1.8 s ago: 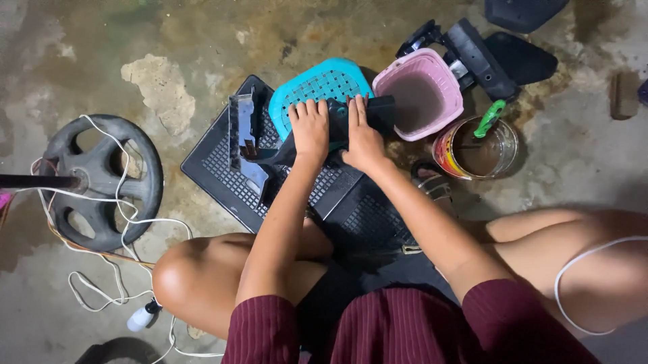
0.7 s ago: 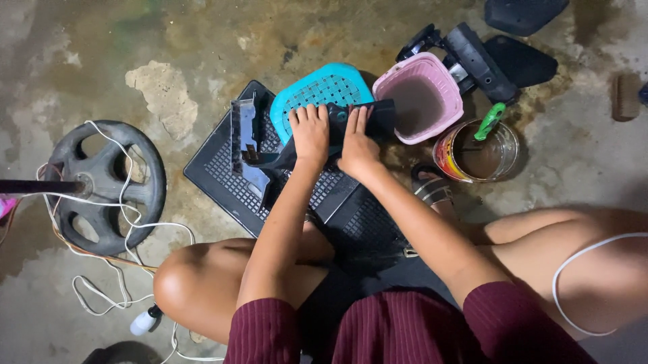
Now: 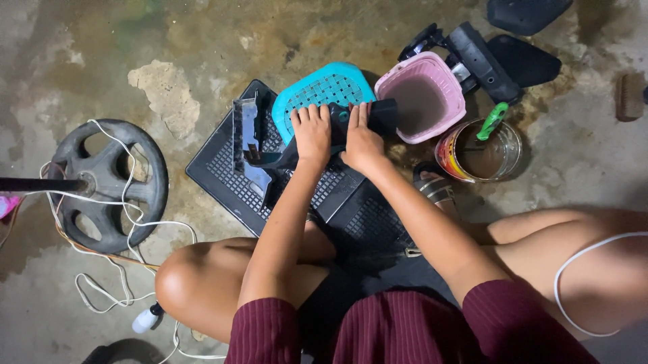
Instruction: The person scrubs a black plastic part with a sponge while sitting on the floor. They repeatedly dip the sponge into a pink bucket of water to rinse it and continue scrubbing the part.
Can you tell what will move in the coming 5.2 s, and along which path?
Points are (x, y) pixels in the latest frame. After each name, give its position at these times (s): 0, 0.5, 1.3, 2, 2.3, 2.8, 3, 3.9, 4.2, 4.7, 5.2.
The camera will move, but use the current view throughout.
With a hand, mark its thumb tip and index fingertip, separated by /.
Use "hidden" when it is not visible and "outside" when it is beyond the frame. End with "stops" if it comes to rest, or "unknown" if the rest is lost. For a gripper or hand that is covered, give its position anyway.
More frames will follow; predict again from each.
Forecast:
right hand: (343, 154)/(355, 109) (340, 155)/(358, 109) (348, 150)/(361, 101) (341, 153)/(356, 105) (340, 158)/(357, 111) (349, 149)/(363, 103) (352, 154)/(370, 107) (346, 159)/(357, 111) (366, 148)/(375, 101) (369, 144)/(372, 99) (384, 139)/(389, 98)

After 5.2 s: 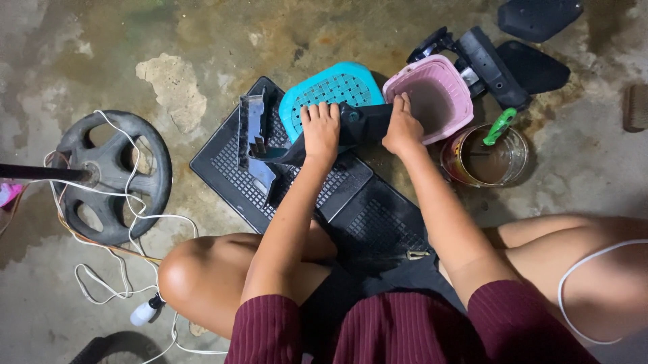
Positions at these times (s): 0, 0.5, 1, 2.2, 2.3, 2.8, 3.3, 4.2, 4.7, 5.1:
long black plastic part: (344, 126) (345, 125) (345, 126) (345, 127) (345, 126) (345, 129) (345, 145) (340, 99) (342, 113) (351, 112)
left hand: (331, 115)/(332, 109) (330, 115)/(332, 109) (330, 116)/(332, 109) (330, 112)/(331, 108) (330, 113)/(331, 108) (331, 117)/(333, 108) (333, 132)/(333, 131) (321, 106)/(324, 78) (325, 101)/(329, 91) (337, 100)/(340, 92)
right hand: (392, 140)/(399, 99) (394, 138)/(404, 98) (377, 150)/(399, 105) (366, 149)/(358, 104) (373, 150)/(360, 108) (370, 140)/(356, 101) (364, 158)/(359, 123) (420, 121)/(431, 109) (411, 118)/(412, 118) (425, 101)/(428, 99)

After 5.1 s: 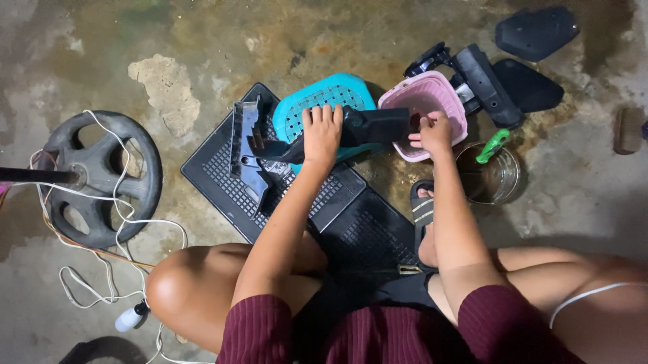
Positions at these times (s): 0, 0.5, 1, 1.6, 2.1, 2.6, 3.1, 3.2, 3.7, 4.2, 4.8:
thin reddish-brown scrubbing sponge: (416, 121) (391, 104) (376, 107) (370, 111) (376, 109) (383, 106) (383, 109) (397, 108) (395, 111) (385, 113) (387, 109)
right hand: (422, 117)/(425, 115) (383, 142)/(384, 104) (360, 158)/(370, 111) (368, 145)/(367, 112) (365, 153)/(371, 113) (369, 154)/(377, 110) (370, 148)/(376, 112) (384, 143)/(392, 108) (376, 150)/(389, 112) (364, 157)/(377, 116) (365, 155)/(379, 113)

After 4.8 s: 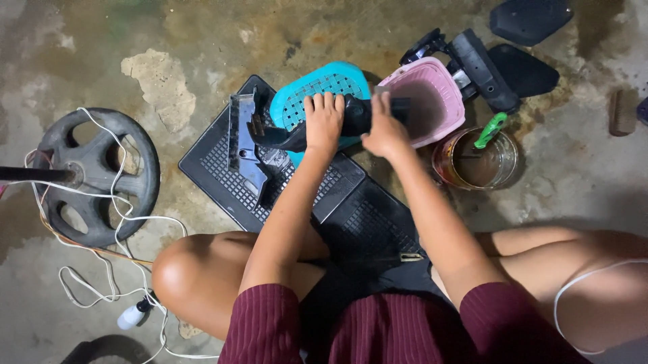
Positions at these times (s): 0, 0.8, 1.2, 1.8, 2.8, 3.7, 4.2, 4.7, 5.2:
thin reddish-brown scrubbing sponge: (382, 93) (373, 94) (397, 94) (372, 92) (372, 91) (380, 93) (384, 93) (376, 94) (379, 92)
right hand: (362, 140)/(375, 98) (356, 142)/(369, 100) (374, 140)/(389, 99) (355, 142)/(368, 99) (352, 144)/(368, 98) (349, 149)/(374, 100) (354, 148)/(378, 101) (354, 144)/(370, 100) (354, 139)/(372, 97)

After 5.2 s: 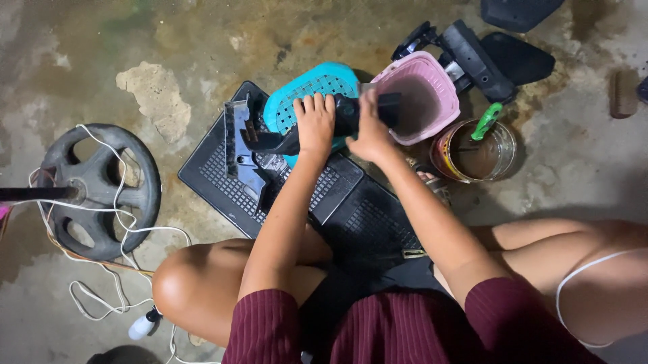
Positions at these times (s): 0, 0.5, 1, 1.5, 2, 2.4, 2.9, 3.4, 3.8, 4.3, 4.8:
long black plastic part: (338, 118) (337, 117) (336, 117) (336, 115) (337, 116) (338, 117) (340, 116) (342, 111) (310, 84) (322, 92) (327, 108)
thin reddish-brown scrubbing sponge: (369, 91) (395, 130) (396, 130) (405, 93) (374, 102) (358, 96) (380, 96) (400, 110) (392, 113) (333, 147) (347, 170)
teal perforated plastic stool: (313, 97) (313, 97) (313, 97) (313, 97) (313, 97) (313, 97) (313, 97) (313, 97) (313, 97) (317, 123) (336, 144)
left hand: (325, 103)/(325, 102) (325, 104)/(326, 101) (323, 103)/(324, 100) (323, 101)/(324, 98) (323, 102)/(325, 99) (326, 103)/(327, 99) (329, 102)/(332, 102) (329, 137)/(329, 95) (306, 115)/(297, 65) (314, 125)/(306, 81) (318, 137)/(313, 95)
right hand: (347, 140)/(362, 97) (396, 126)/(398, 107) (403, 121)/(405, 110) (408, 89)/(409, 79) (363, 125)/(372, 93) (358, 140)/(354, 99) (377, 124)/(377, 94) (398, 131)/(400, 104) (391, 134)/(393, 112) (341, 124)/(338, 143) (356, 146)/(356, 164)

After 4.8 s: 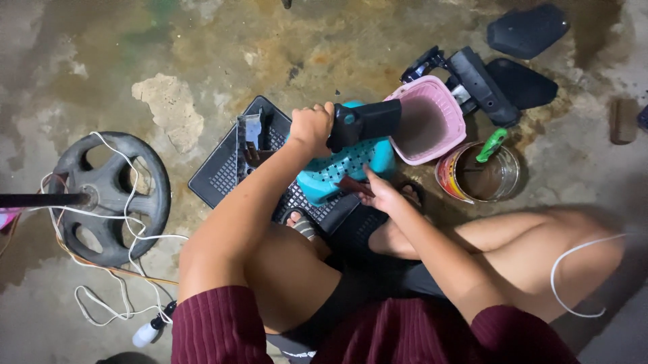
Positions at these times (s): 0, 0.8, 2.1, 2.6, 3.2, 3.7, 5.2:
long black plastic part: (338, 128) (359, 142) (364, 140) (369, 138) (368, 139) (366, 144) (373, 136)
thin reddish-brown scrubbing sponge: (353, 186) (399, 140) (393, 119) (421, 111) (401, 117) (395, 118) (401, 119)
left hand: (328, 155)/(325, 116) (351, 167)/(352, 132) (357, 161)/(356, 131) (372, 159)/(360, 130) (372, 156)/(361, 129) (374, 160)/(366, 134) (383, 150)/(368, 133)
right hand: (364, 164)/(362, 181) (401, 142)/(402, 134) (384, 160)/(388, 119) (399, 146)/(413, 108) (378, 163)/(393, 118) (376, 171)/(388, 122) (382, 168)/(396, 123)

